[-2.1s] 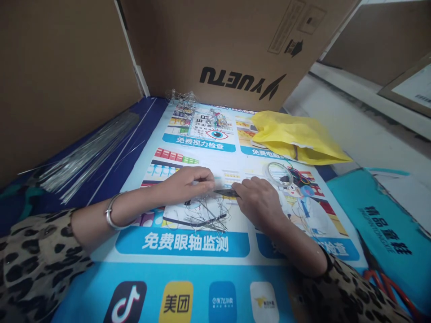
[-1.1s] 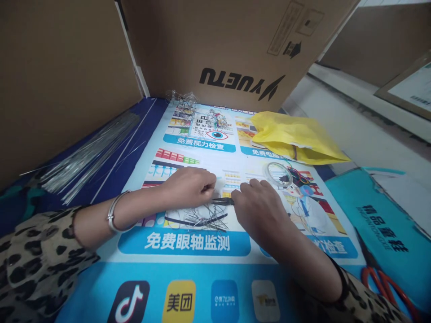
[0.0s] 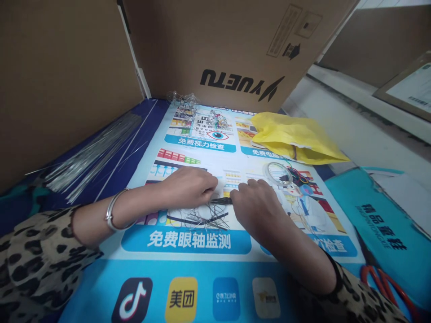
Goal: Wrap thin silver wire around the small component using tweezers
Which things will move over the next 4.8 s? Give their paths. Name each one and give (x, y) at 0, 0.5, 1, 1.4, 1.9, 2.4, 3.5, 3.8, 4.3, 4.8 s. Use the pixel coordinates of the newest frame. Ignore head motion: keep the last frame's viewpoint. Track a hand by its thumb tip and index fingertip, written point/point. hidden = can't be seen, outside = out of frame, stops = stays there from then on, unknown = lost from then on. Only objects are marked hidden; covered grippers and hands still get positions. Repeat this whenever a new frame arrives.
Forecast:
dark metal pliers (tweezer tool): (226, 201) (227, 197) (226, 194) (226, 196) (228, 193) (228, 193) (231, 191) (229, 189) (229, 192) (229, 194)
left hand: (209, 190)/(205, 194) (209, 188)/(202, 191) (207, 185)/(202, 188) (205, 190)/(201, 193) (207, 185)/(204, 188) (203, 184)/(203, 191) (208, 183)/(207, 185) (208, 183)/(207, 186) (214, 183)/(214, 187) (215, 182)/(214, 188)
right hand: (240, 198)/(239, 205) (241, 196)/(240, 203) (240, 194)/(238, 200) (239, 195)/(238, 201) (243, 194)/(241, 200) (242, 192)/(240, 198) (243, 189)/(241, 193) (241, 188)/(239, 192) (243, 190)/(240, 196) (242, 191)/(239, 196)

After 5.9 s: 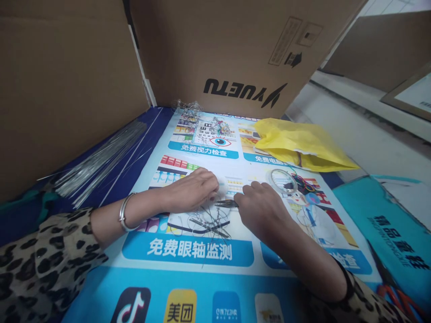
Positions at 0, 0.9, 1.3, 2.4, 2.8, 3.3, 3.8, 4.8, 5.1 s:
left hand: (215, 194)/(213, 197) (214, 194)/(208, 195) (214, 193)/(208, 194) (216, 196)/(211, 201) (209, 198)/(207, 203) (211, 195)/(206, 198) (211, 196)/(206, 196) (205, 201)/(207, 207) (201, 201)/(206, 208)

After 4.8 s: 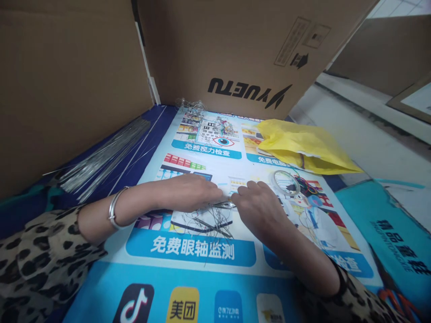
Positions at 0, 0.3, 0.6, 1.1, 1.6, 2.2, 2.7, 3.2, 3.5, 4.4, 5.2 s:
left hand: (208, 201)/(210, 206) (205, 200)/(210, 208) (212, 198)/(206, 201) (210, 201)/(209, 205) (206, 202)/(219, 209) (212, 203)/(212, 206) (210, 201)/(211, 205) (206, 203)/(210, 204) (205, 203)/(209, 209) (210, 200)/(210, 205) (211, 202)/(215, 210)

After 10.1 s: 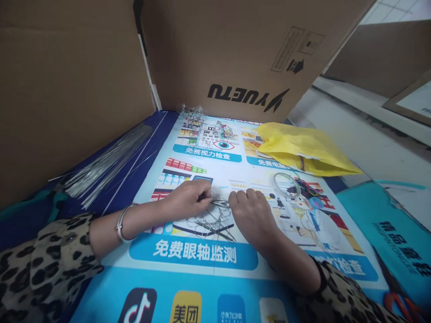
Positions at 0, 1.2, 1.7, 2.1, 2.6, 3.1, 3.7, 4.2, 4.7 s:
dark metal pliers (tweezer tool): (225, 204) (223, 194) (227, 194) (224, 197) (224, 198) (223, 199) (222, 199) (223, 197) (238, 193)
left hand: (206, 199)/(206, 201) (207, 192)/(202, 198) (204, 189)/(202, 197) (206, 192)/(201, 199) stops
right hand: (238, 201)/(235, 202) (235, 192)/(232, 191) (236, 195)/(234, 196) (237, 195)/(234, 197) (237, 195)/(232, 193) (237, 196)/(233, 195) (239, 197)/(236, 199) (239, 196)/(236, 199) (237, 199)/(241, 195)

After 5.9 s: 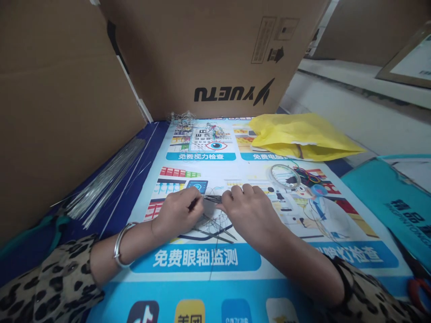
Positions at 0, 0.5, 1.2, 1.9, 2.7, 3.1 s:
dark metal pliers (tweezer tool): (218, 198) (217, 202) (218, 203) (226, 202) (225, 208) (220, 210)
thin silver wire frame component: (211, 220) (212, 222) (212, 223) (203, 223) (195, 227) (194, 227)
left hand: (198, 199)/(199, 204) (201, 201)/(200, 209) (200, 201)/(198, 207) (205, 201)/(206, 205) (201, 204)/(210, 213) (201, 205)/(206, 217)
right hand: (223, 203)/(230, 201) (224, 206)/(230, 206) (221, 209)/(231, 211) (227, 209)/(233, 201) (230, 205)/(227, 201) (223, 203)/(225, 203)

